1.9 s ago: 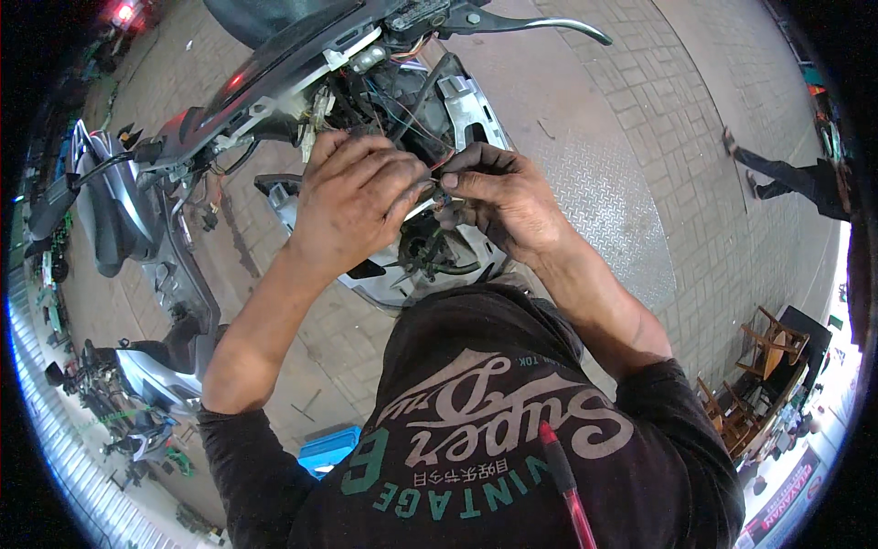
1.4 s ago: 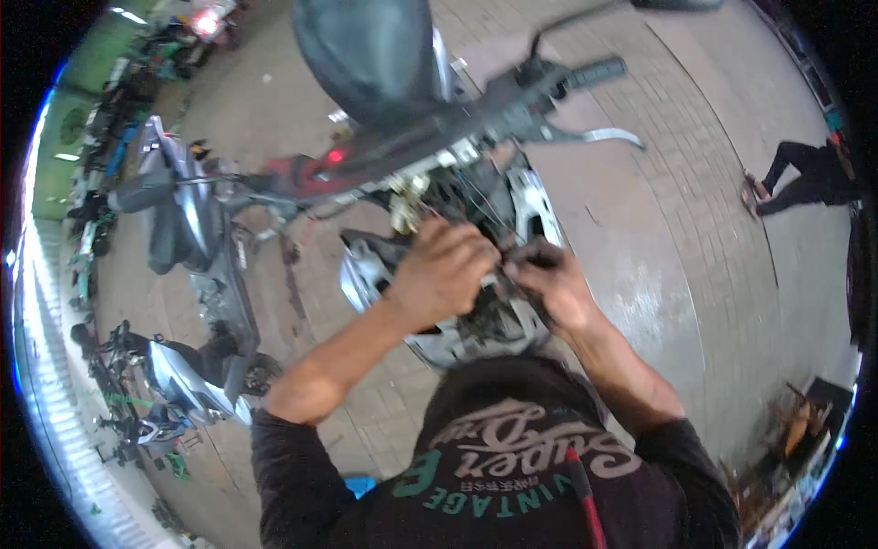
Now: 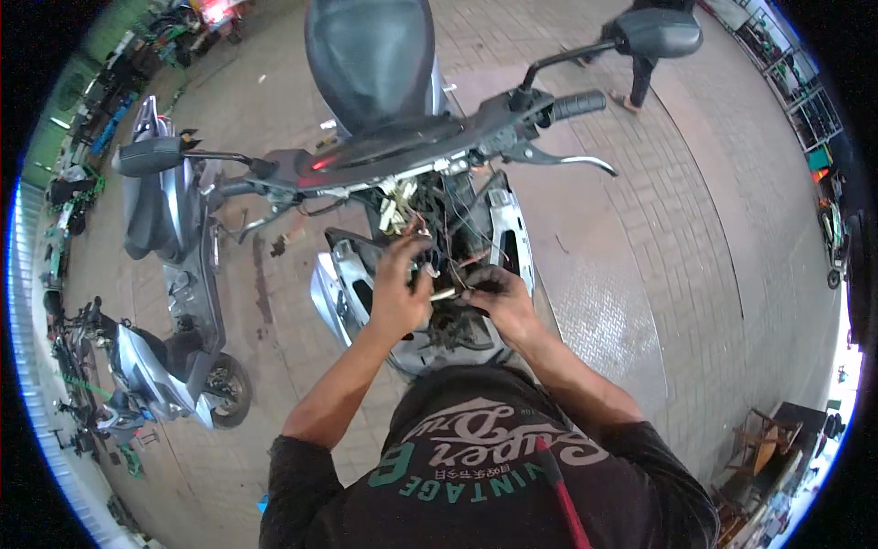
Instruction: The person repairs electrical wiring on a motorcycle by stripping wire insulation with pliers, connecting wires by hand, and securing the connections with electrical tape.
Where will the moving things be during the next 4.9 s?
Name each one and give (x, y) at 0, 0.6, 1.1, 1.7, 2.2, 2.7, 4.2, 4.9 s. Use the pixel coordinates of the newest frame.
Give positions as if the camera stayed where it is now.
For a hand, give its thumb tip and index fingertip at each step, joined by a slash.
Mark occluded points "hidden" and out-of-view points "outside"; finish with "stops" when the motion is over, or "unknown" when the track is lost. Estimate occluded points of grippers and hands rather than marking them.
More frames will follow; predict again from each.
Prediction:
black electrical tape roll: (447, 323) (447, 323) (445, 316) (442, 309) (436, 332) (516, 343) (491, 363) (480, 376)
thin wire with white connector: (429, 270) (425, 298) (437, 273) stops
left hand: (432, 268)/(428, 246) (420, 287)/(427, 288) (412, 319)/(407, 313) (442, 346)/(440, 345) (422, 323)/(412, 308) (460, 348)/(459, 326) (479, 363)/(470, 328) (457, 369)/(446, 355)
right hand: (464, 295)/(465, 283) (499, 288)/(502, 282) (444, 330)/(447, 320) (434, 320)/(442, 308) (448, 333)/(452, 326) (532, 326)/(525, 328) (501, 357)/(505, 347) (473, 380)/(509, 351)

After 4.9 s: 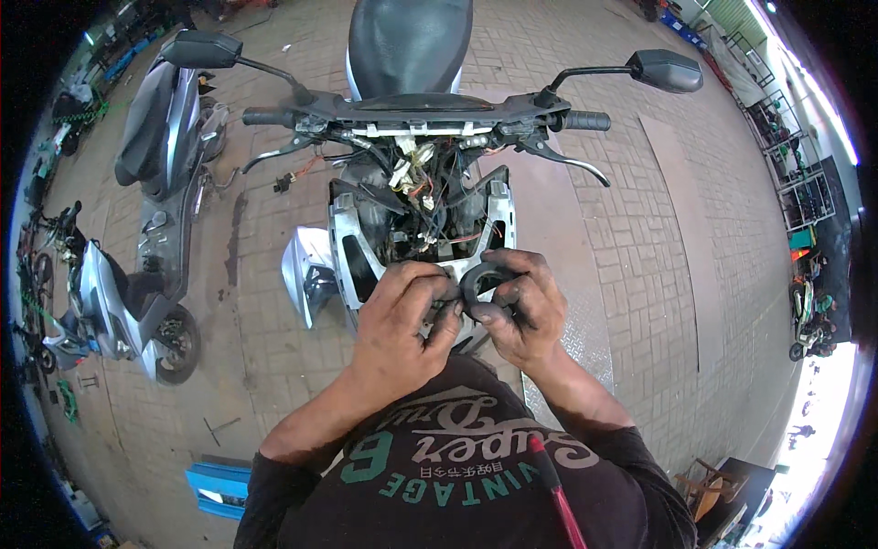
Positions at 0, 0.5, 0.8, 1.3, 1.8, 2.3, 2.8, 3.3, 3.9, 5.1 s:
black electrical tape roll: (487, 291) (491, 299) (495, 283) (482, 302) (502, 302) (498, 258) (461, 262) (424, 308) hidden (437, 295)
short strip of black tape: hidden hidden hidden hidden hidden hidden hidden (393, 279) (476, 289) (504, 276)
left hand: (450, 306)/(445, 286) (421, 308)/(422, 298) (409, 306)/(396, 248) (438, 310)/(451, 182) (432, 293)/(453, 165) (442, 290)/(437, 197) (429, 276)/(433, 259) (389, 329)/(392, 268) (458, 300)/(466, 275) (433, 260)/(430, 248)
right hand: (467, 316)/(502, 298) (477, 323)/(498, 294) (474, 323)/(490, 257) (474, 366)/(465, 267) (502, 367)/(483, 277) (480, 311)/(467, 206) (467, 255)/(448, 217) (427, 311)/(424, 281) (483, 291)/(471, 284) (509, 279)/(505, 277)

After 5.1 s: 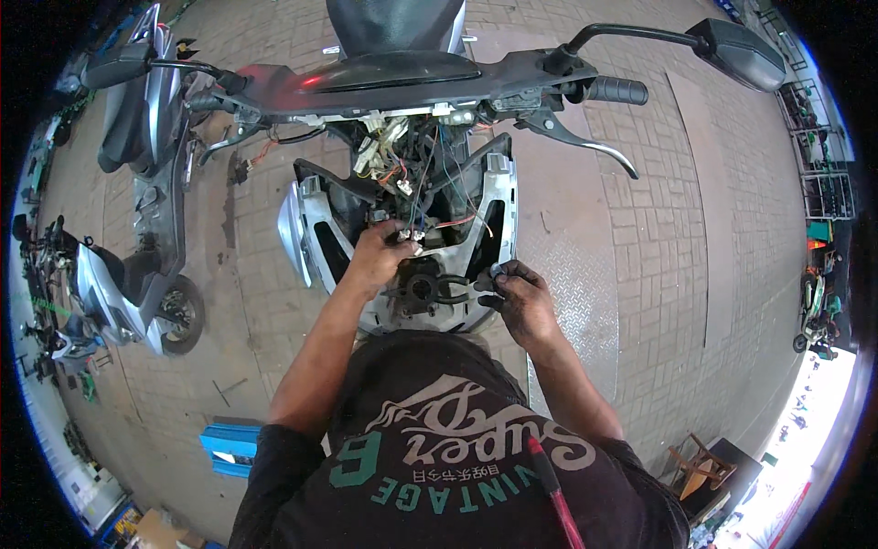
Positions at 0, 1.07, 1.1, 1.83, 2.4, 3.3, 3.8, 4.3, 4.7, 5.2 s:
short strip of black tape: (497, 272) (407, 251) (407, 250) (405, 255) (392, 238) (366, 217) (364, 220) (362, 224) (360, 227) hidden
thin wire with white connector: (414, 237) (401, 232) (401, 230) (401, 232) (401, 232) (402, 230) (401, 229) (398, 231) (393, 232) hidden
left hand: (416, 246)/(414, 230) (403, 270)/(387, 248) (403, 270)/(388, 249) (398, 265)/(396, 254) (381, 250)/(372, 234) (360, 250)/(369, 228) (362, 247)/(362, 227) (366, 240)/(358, 232) (357, 228)/(352, 229) (363, 225)/(369, 225)
right hand: (501, 275)/(497, 272) (415, 250)/(412, 246) (414, 249)/(412, 245) (414, 251)/(410, 247) (414, 236)/(411, 225) (368, 226)/(365, 228) (365, 213)/(365, 208) (366, 218)/(366, 206) (374, 213)/(367, 201) (397, 236)/(383, 220)

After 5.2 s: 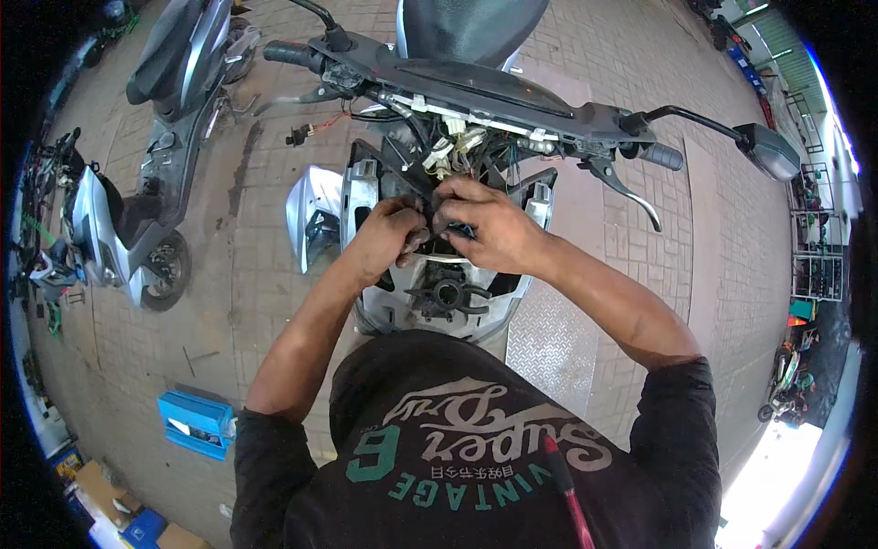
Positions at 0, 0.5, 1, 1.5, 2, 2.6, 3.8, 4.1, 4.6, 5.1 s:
thin wire with white connector: hidden hidden hidden (451, 231) (446, 233) (421, 219) (428, 231) (437, 229) (425, 223) (427, 227)
left hand: (424, 218)/(427, 220) (435, 225)/(426, 215) (421, 234)/(421, 216) (418, 228)/(417, 221) (422, 232)/(409, 220) (423, 221)/(422, 227) (424, 232)/(422, 220) (416, 237)/(418, 224) (426, 221)/(427, 222) (421, 232)/(409, 217)
right hand: (453, 237)/(444, 219) (457, 233)/(448, 214) (433, 203)/(437, 213) (428, 210)/(431, 211) (437, 212)/(434, 198) (457, 235)/(448, 225) (445, 222)/(439, 197) (444, 229)/(439, 210) (453, 225)/(448, 215) (447, 221)/(439, 201)

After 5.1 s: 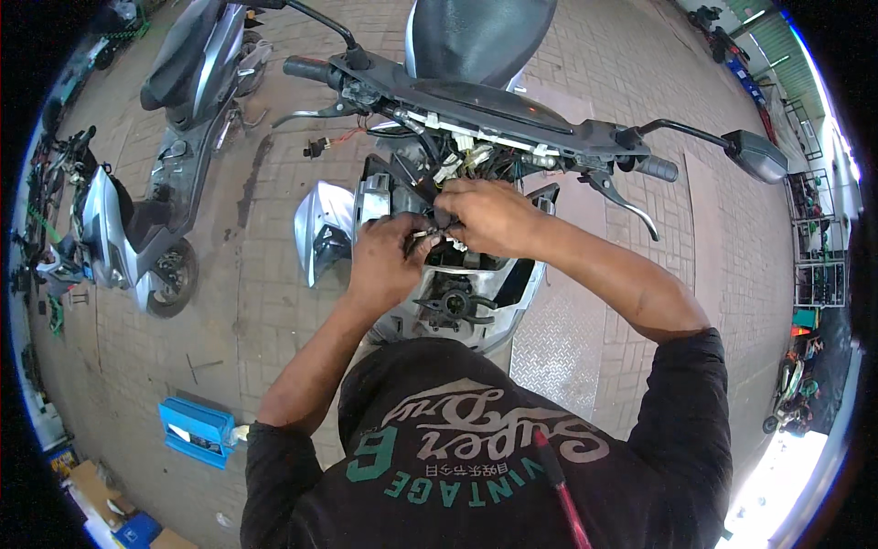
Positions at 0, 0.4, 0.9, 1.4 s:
thin wire with white connector: (436, 237) (437, 242) (439, 244) (471, 266)
left hand: (431, 241)/(420, 227) (413, 218)/(418, 220) (429, 232)/(435, 227) (464, 254)/(471, 246)
right hand: (456, 231)/(448, 213) (469, 231)/(458, 219) (467, 241)/(459, 226) (501, 261)/(505, 231)

